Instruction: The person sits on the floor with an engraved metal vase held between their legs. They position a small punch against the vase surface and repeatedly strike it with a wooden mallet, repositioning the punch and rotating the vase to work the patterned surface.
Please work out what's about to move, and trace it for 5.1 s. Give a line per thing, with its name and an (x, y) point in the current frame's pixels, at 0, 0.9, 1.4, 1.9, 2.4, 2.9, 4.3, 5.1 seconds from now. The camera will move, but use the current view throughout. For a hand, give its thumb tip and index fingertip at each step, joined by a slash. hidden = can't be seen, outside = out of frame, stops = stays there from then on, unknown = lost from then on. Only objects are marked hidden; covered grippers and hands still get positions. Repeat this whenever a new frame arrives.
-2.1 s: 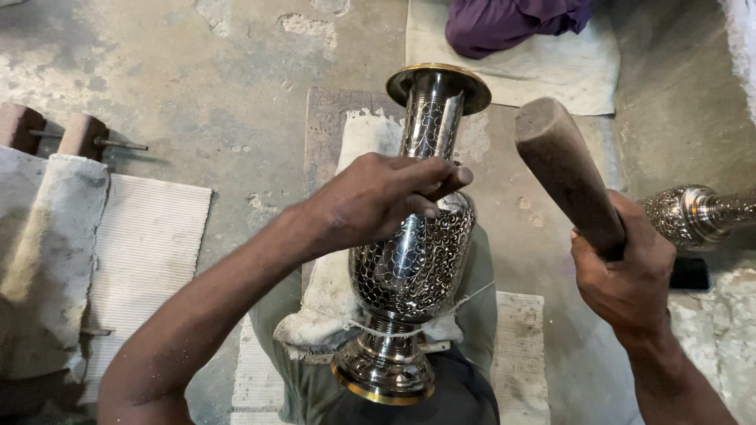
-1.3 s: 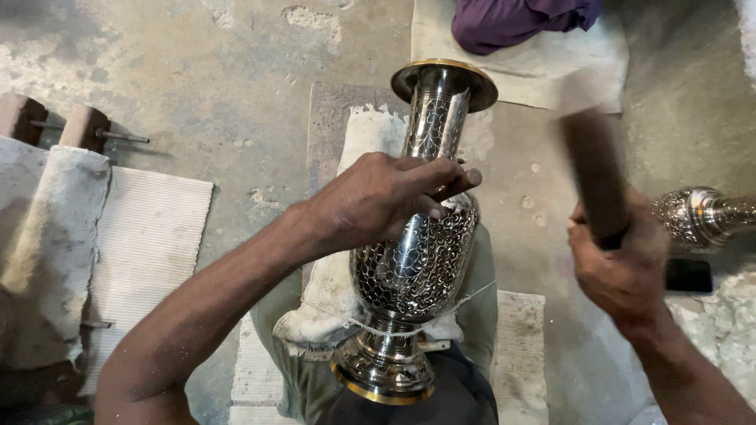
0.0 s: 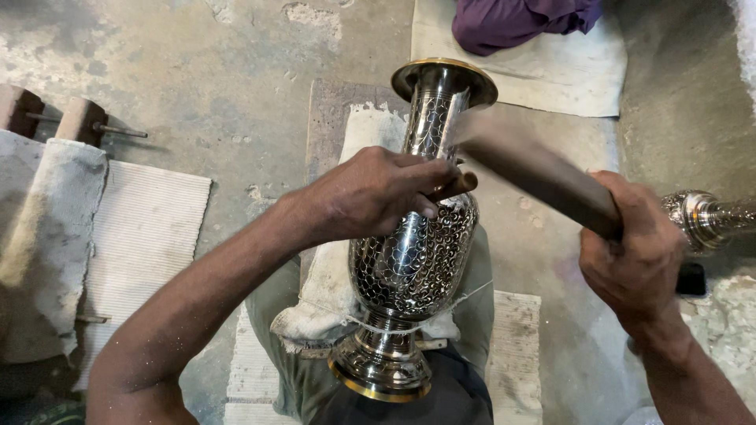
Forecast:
wooden mallet: (549, 183) (679, 159) (655, 143) (555, 185) (633, 156) (549, 181) (626, 135) (597, 169)
small punch: (454, 188) (466, 175) (471, 172) (472, 175) (470, 182) (449, 178) (468, 161) (465, 164)
left hand: (430, 204)/(458, 185) (445, 197)/(476, 162) (452, 194)/(465, 167) (452, 197)/(474, 165) (444, 201)/(474, 170) (436, 200)/(462, 169) (447, 187)/(472, 148) (439, 190)/(470, 157)
right hand: (590, 214)/(600, 182) (579, 221)/(604, 206) (590, 216)/(609, 195) (583, 220)/(600, 190) (590, 217)/(606, 184) (604, 212)/(615, 182) (583, 218)/(594, 187) (591, 213)/(594, 187)

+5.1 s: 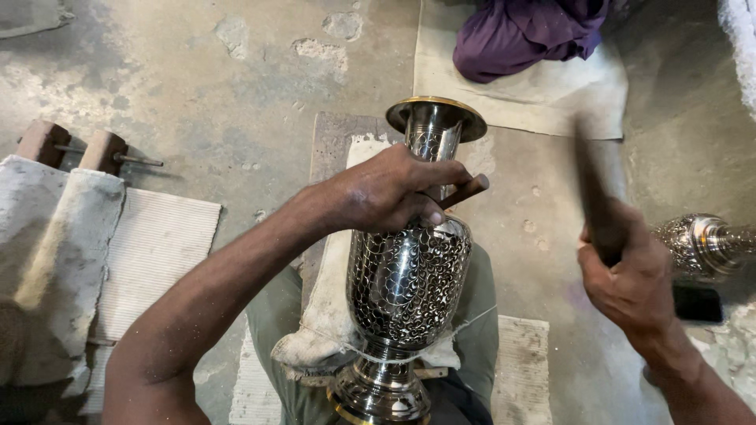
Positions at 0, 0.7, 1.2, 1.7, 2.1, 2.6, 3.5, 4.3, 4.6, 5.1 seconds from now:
wooden mallet: (597, 195) (541, 180) (631, 162) (557, 172) (489, 169) (465, 188) (479, 177) (493, 195) (493, 189) (541, 164)
small punch: (463, 192) (445, 182) (412, 200) (411, 219) (417, 220) (416, 223) (423, 222) (416, 221) stops
left hand: (438, 217)/(467, 186) (431, 209)/(447, 177) (418, 236)/(422, 185) (414, 251)/(422, 195) (415, 252)/(422, 201) (414, 251)/(418, 204) (417, 252)/(419, 214) (419, 248)/(426, 202) (416, 246)/(421, 201) (414, 251)/(415, 199)
right hand: (593, 238)/(595, 213) (598, 220)/(594, 181) (587, 249)/(615, 228) (552, 262)/(572, 240) (536, 235)/(556, 214) (546, 219)/(559, 208) (557, 226)/(570, 213) (575, 232)/(582, 217) (580, 228)/(585, 210) (549, 226)/(562, 207)

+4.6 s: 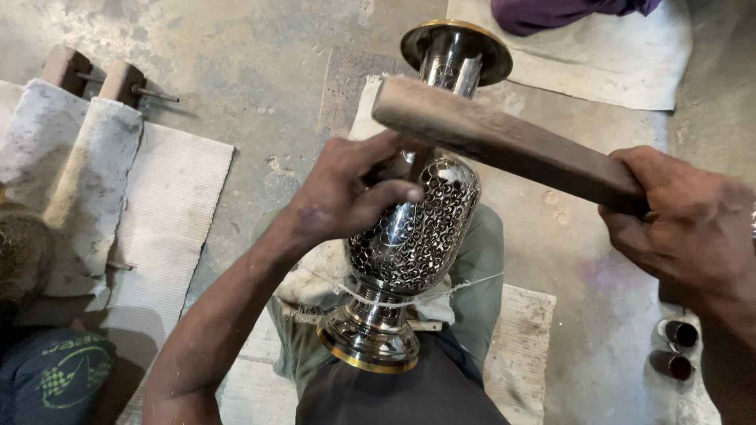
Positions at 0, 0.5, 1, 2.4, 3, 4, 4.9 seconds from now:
wooden mallet: (515, 148) (572, 122) (527, 142) (536, 127) (611, 143) (522, 163) (494, 121)
small punch: (419, 165) (424, 169) (428, 167) (423, 170) (448, 181) (427, 168) (429, 162)
left hand: (423, 197)/(433, 149) (420, 202)/(426, 146) (424, 200)/(434, 146) (427, 204)/(435, 161) (437, 214)/(453, 161) (422, 197)/(428, 162) (419, 194)/(441, 141)
right hand: (605, 195)/(614, 176) (571, 192)/(588, 171) (568, 171)/(584, 156) (573, 208)/(599, 183) (572, 225)/(591, 189) (590, 225)/(598, 188) (576, 189)/(582, 135)

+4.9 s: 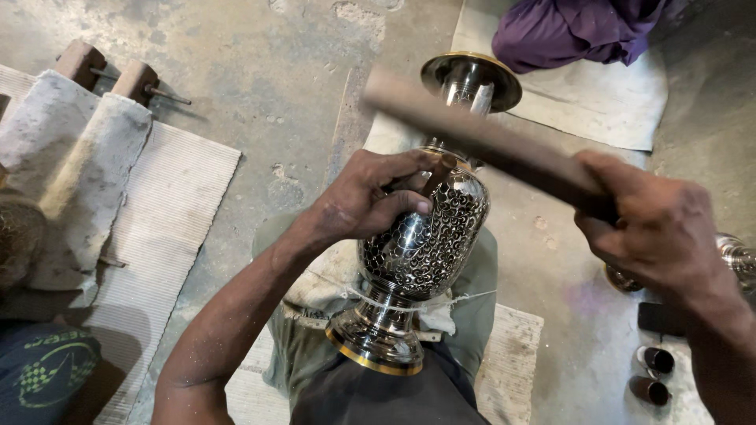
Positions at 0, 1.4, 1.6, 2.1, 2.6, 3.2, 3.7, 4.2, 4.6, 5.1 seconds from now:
wooden mallet: (496, 146) (670, 225) (644, 220) (546, 231) (562, 249) (618, 235) (584, 240) (670, 239) (679, 246) (599, 246)
small punch: (437, 178) (475, 223) (477, 224) (479, 226) (484, 231) (468, 222) (475, 220) stops
left hand: (425, 208)/(451, 160) (449, 237)/(485, 211) (455, 234)/(490, 208) (448, 233)/(481, 211) (444, 225)/(482, 216) (445, 239)/(484, 216) (452, 236)/(492, 217) (450, 238)/(488, 220) (445, 230)/(487, 216) (442, 228)/(487, 213)
right hand: (569, 214)/(576, 165) (565, 258)/(584, 240) (563, 258)/(584, 232) (568, 265)/(588, 235) (577, 264)/(586, 248) (615, 267)/(638, 253) (616, 267)/(638, 240) (621, 266)/(642, 242) (627, 268)/(649, 249) (635, 275)/(653, 255)

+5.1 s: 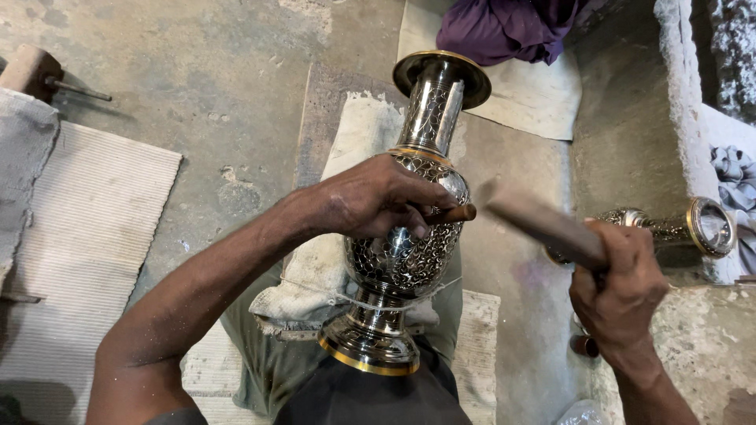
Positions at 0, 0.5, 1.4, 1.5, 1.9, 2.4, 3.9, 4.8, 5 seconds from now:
wooden mallet: (549, 228) (629, 231) (664, 220) (598, 232) (638, 202) (603, 209) (554, 203) (542, 234) (548, 238)
small punch: (451, 215) (453, 205) (443, 208) (444, 207) (444, 207) (444, 202) (445, 229) stops
left hand: (415, 224)/(459, 206) (428, 230)/(465, 200) (409, 223)/(451, 198) (407, 222)/(450, 199) (411, 225)/(454, 198) (408, 224)/(447, 193) (422, 232)/(452, 222) (411, 231)/(453, 216) (415, 236)/(455, 222)
right hand: (580, 251)/(594, 233) (578, 252)/(601, 227) (573, 241)/(583, 231) (581, 243)/(585, 232) (572, 247)/(585, 230) (573, 240)/(581, 230) (523, 263)/(545, 258) (515, 269)/(528, 241) (513, 272)/(527, 249)

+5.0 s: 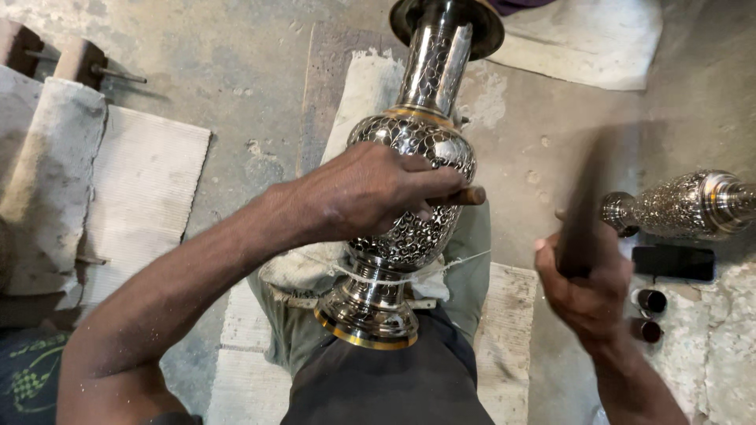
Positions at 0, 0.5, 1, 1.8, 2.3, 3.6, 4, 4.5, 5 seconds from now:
wooden mallet: (588, 207) (525, 196) (572, 215) (663, 145) (657, 111) (632, 142) (684, 192) (684, 187) (585, 214)
small punch: (458, 197) (462, 198) (464, 187) (417, 169) (433, 167) (437, 183) (448, 188) stops
left hand: (426, 206)/(468, 190) (423, 194)/(455, 186) (425, 194)/(473, 176) (415, 198)/(428, 156) (422, 200)/(441, 150) (415, 195)/(449, 168) (411, 197)/(451, 176) (414, 190)/(455, 179) (416, 188)/(458, 185)
right hand: (545, 245)/(562, 219) (553, 248)/(577, 223) (564, 250)/(587, 227) (569, 244)/(604, 220) (562, 187)/(578, 181) (580, 203)/(598, 195) (582, 221)/(591, 215) (592, 212)/(605, 205) (592, 222)/(610, 220)

